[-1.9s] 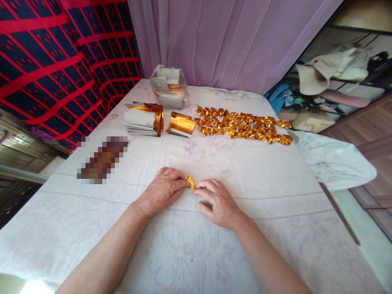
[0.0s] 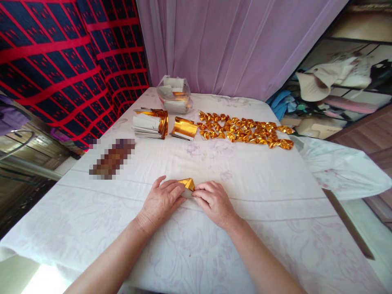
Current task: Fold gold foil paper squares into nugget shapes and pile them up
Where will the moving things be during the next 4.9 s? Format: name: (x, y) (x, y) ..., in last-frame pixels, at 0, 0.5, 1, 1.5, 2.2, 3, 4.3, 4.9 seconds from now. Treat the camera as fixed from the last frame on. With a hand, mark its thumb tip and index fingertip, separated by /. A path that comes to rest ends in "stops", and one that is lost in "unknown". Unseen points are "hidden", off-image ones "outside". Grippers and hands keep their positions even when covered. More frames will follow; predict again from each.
left hand: (183, 196)/(185, 191) (182, 202)/(190, 194) (183, 204)/(191, 195) (183, 204)/(190, 194) (184, 204)/(190, 193) (183, 204)/(187, 198) (182, 202)/(185, 199) (180, 199)/(185, 196)
right hand: (195, 196)/(192, 197) (195, 193)/(193, 194) (195, 192)/(191, 192) (195, 191)/(191, 192) (193, 192)/(192, 193) (196, 193)/(192, 192) (196, 191)/(190, 190) (195, 190)/(189, 188)

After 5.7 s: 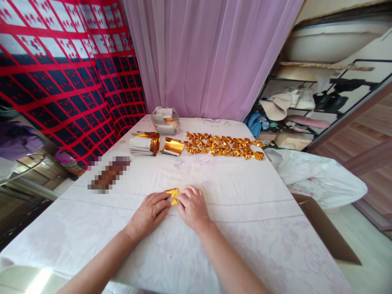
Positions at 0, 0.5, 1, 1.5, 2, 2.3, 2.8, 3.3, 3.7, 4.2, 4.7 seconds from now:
left hand: (167, 207)/(171, 206) (166, 208)/(171, 206) (168, 207)/(171, 207) (159, 202)/(167, 196) (164, 200)/(168, 198) (167, 200)/(169, 198) (168, 197)/(169, 198) (169, 200)/(171, 198) (170, 197)/(170, 198) stops
right hand: (180, 202)/(175, 201) (180, 203)/(175, 201) (180, 202)/(176, 201) (179, 203)/(176, 203) (178, 203)/(176, 202) (177, 204)/(175, 201) (177, 206)/(175, 202) (180, 200)/(179, 201) (183, 196)/(182, 201) (183, 194)/(184, 200) (184, 194)/(185, 199)

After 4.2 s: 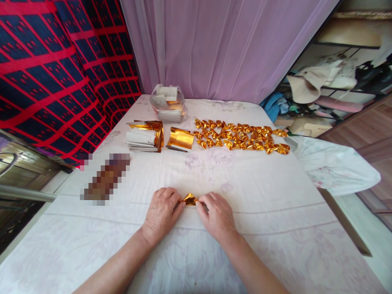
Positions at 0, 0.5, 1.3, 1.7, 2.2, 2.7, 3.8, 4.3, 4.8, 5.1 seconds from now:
left hand: (184, 202)/(180, 203) (183, 200)/(180, 203) (179, 200)/(189, 195) stops
right hand: (200, 200)/(200, 206) (200, 198)/(201, 204) (201, 198)/(197, 197) (199, 200)/(193, 196) (200, 200)/(194, 196) (201, 200)/(194, 196) (201, 201)/(194, 196) (202, 199)/(195, 194) (193, 209)/(187, 201) (196, 209)/(190, 201)

